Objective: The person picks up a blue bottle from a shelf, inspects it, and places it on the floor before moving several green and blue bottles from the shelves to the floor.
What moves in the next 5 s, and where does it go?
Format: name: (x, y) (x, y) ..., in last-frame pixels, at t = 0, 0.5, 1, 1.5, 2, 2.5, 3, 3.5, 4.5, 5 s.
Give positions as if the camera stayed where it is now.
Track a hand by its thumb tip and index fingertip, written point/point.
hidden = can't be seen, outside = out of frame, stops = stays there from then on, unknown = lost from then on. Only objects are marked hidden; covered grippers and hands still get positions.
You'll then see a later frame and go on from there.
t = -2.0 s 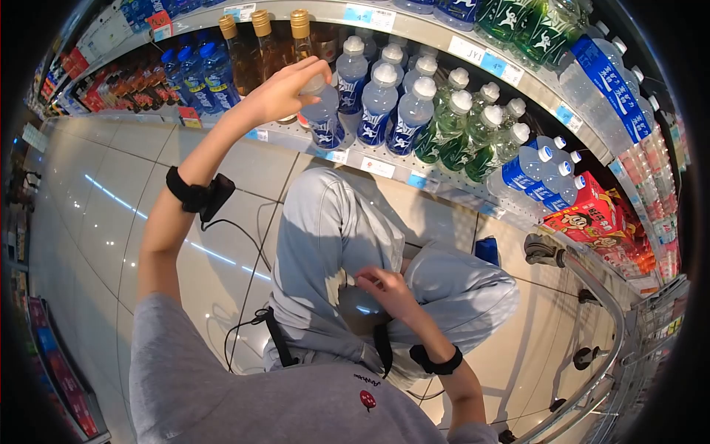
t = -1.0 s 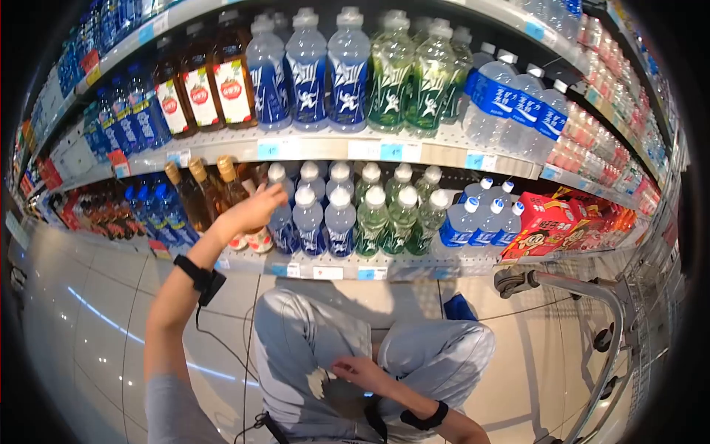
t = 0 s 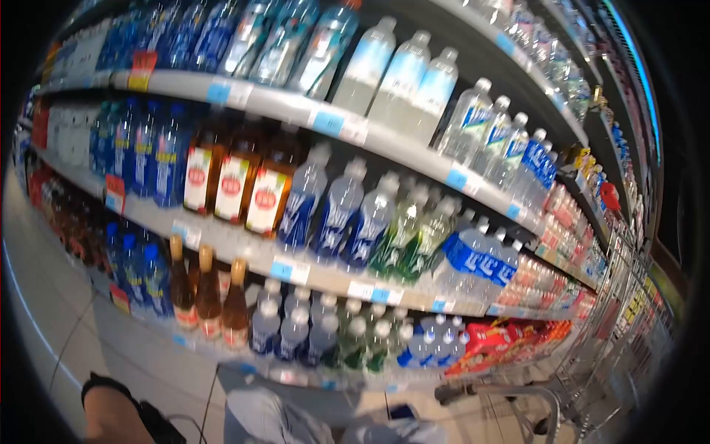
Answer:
left hand: outside/(264, 424) outside unknown
right hand: outside outside outside outside outside outside outside outside/(383, 439) (401, 382)/(399, 375) (399, 374)/(398, 370)

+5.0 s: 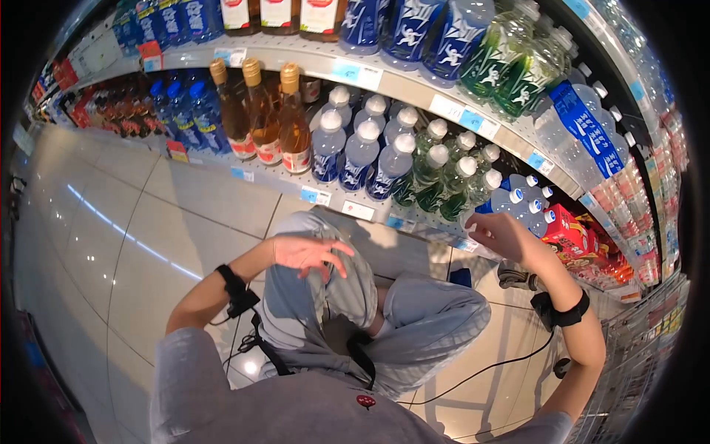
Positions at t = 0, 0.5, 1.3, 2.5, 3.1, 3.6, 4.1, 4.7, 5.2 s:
green sports drink bottle: (532, 75) (532, 75) (557, 174) (401, 263) (400, 275) stops
left hand: (331, 240)/(352, 249) (321, 250)/(341, 256) (341, 254)/(350, 251) (409, 270)/(409, 253) (402, 285)/(409, 269) (399, 283)/(404, 266) stops
right hand: (473, 233)/(473, 227) (518, 102)/(541, 97) (521, 177)/(550, 164) (487, 212)/(500, 195) (523, 129)/(520, 119) (504, 120)/(508, 106) (510, 140)/(522, 126) (588, 168)/(563, 141) (524, 213)/(522, 214)

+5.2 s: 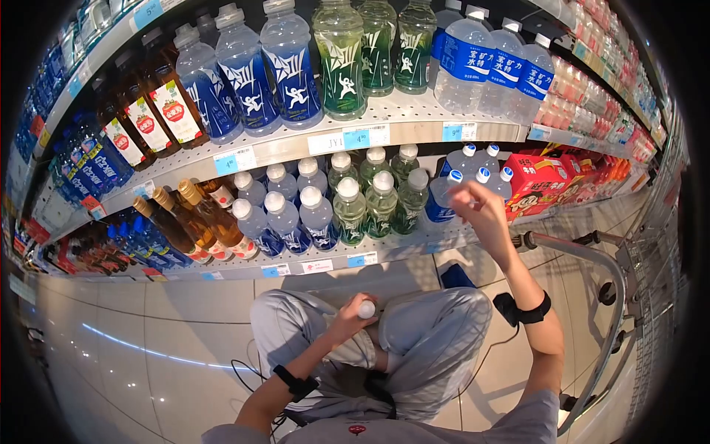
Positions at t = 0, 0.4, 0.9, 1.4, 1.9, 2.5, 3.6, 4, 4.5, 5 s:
green sports drink bottle: (341, 59) (341, 59) (341, 59) (339, 56) (404, 78) (392, 275) (384, 302) (387, 308) stops
left hand: (377, 320)/(372, 301) (376, 321)/(373, 301) (377, 319)/(373, 301) (375, 321)/(372, 300) (376, 320)/(372, 300) (375, 320)/(371, 300) (370, 301)/(363, 285) (369, 314)/(364, 296) (370, 315)/(358, 288) (394, 309)/(392, 290)
right hand: (452, 201)/(452, 203) (440, 177)/(432, 158) (403, 125)/(399, 114) (317, 68)/(357, 46) (366, 109)/(421, 58) (381, 285)/(404, 250) (379, 318)/(388, 284) (382, 321)/(387, 288) (445, 294)/(444, 275) (386, 68)/(387, 57)

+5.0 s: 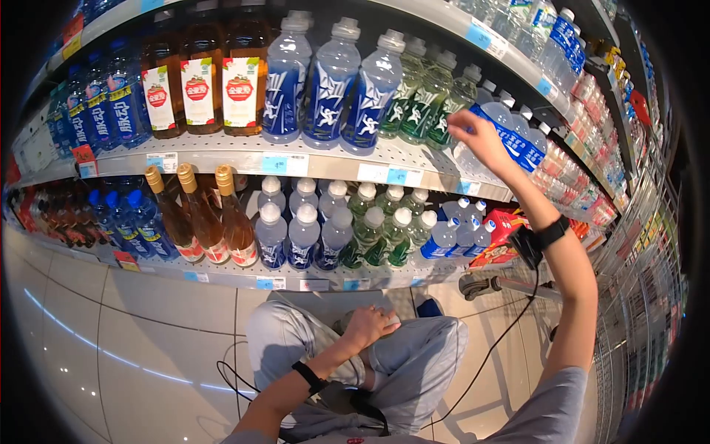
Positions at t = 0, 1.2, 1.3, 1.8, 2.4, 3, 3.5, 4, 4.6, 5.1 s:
green sports drink bottle: (399, 91) (426, 113) (439, 123) (417, 250) (366, 292) (349, 299) (345, 305) stops
green sports drink bottle: (427, 100) (427, 100) (427, 100) (427, 100) (427, 100) (427, 100) (427, 100) (427, 100) (431, 102) (471, 204)
left hand: (395, 328)/(392, 312) (397, 327)/(392, 312) (397, 327)/(392, 311) (373, 317)/(366, 301) (366, 329)/(363, 311) (370, 313)/(361, 296) (377, 300)/(372, 288) stops
right hand: (450, 131)/(449, 121) (449, 75)/(468, 67) (467, 89)/(487, 80) (429, 228)/(444, 210) (368, 285)/(370, 269) (353, 299)/(350, 283) (423, 256)/(423, 245) (452, 89)/(460, 71) (441, 72)/(458, 58) (495, 166)/(509, 152)

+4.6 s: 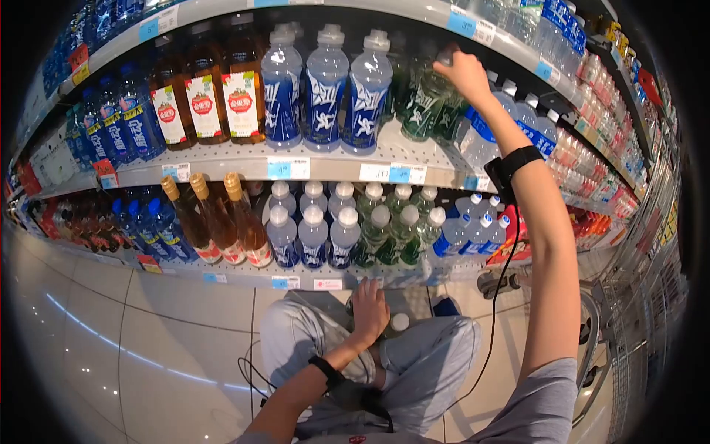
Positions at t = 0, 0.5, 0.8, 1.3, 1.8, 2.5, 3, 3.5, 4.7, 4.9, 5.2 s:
green sports drink bottle: (427, 98) (464, 194) (432, 260) (398, 292) (393, 299) stops
green sports drink bottle: (450, 114) (450, 114) (450, 114) (450, 114) (450, 114) (450, 114) (454, 103) (453, 105) (426, 295) (417, 297) (412, 295)
left hand: (383, 304)/(379, 293) (383, 302)/(379, 289) (381, 303)/(379, 287) (380, 302)/(379, 283) (382, 303)/(384, 285) (387, 305)/(402, 282) (388, 307)/(403, 284) (388, 308)/(403, 282) (387, 307)/(401, 282) (390, 303)/(395, 279) (395, 299)/(393, 277)
right hand: (435, 67)/(451, 50) (487, 156)/(503, 141) (442, 244)/(454, 221) (401, 291)/(402, 272) (392, 299)/(393, 281) (456, 158)/(459, 155) (460, 71)/(478, 56) (451, 69)/(470, 48) (430, 285)/(433, 268) (420, 292)/(420, 276) (417, 292)/(414, 277)

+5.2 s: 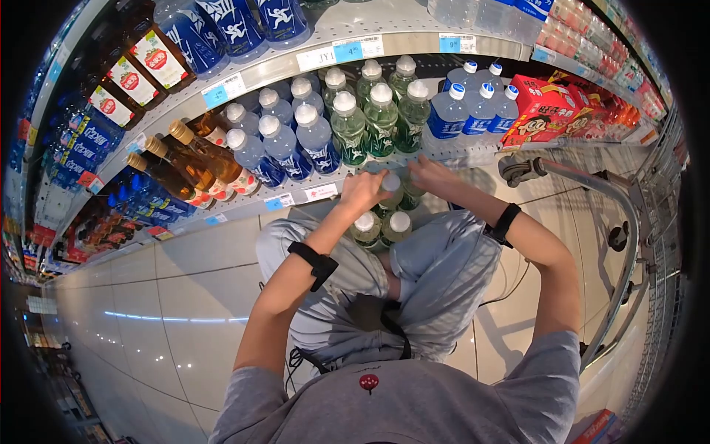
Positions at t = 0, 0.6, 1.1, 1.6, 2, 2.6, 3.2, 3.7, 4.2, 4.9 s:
green sports drink bottle: outside outside outside outside outside outside outside (463, 112) (429, 204) (423, 207)
left hand: (390, 196)/(384, 171) (386, 200)/(379, 173) (412, 209)/(414, 181) (413, 224)/(408, 199) (412, 222)/(407, 196) (412, 220)/(405, 198) (410, 218)/(402, 203) stops
right hand: (417, 185)/(410, 167) (411, 183)/(406, 164) (422, 136)/(419, 119) outside outside outside outside (497, 63)/(510, 43) (434, 199)/(433, 179) (421, 212)/(414, 194)

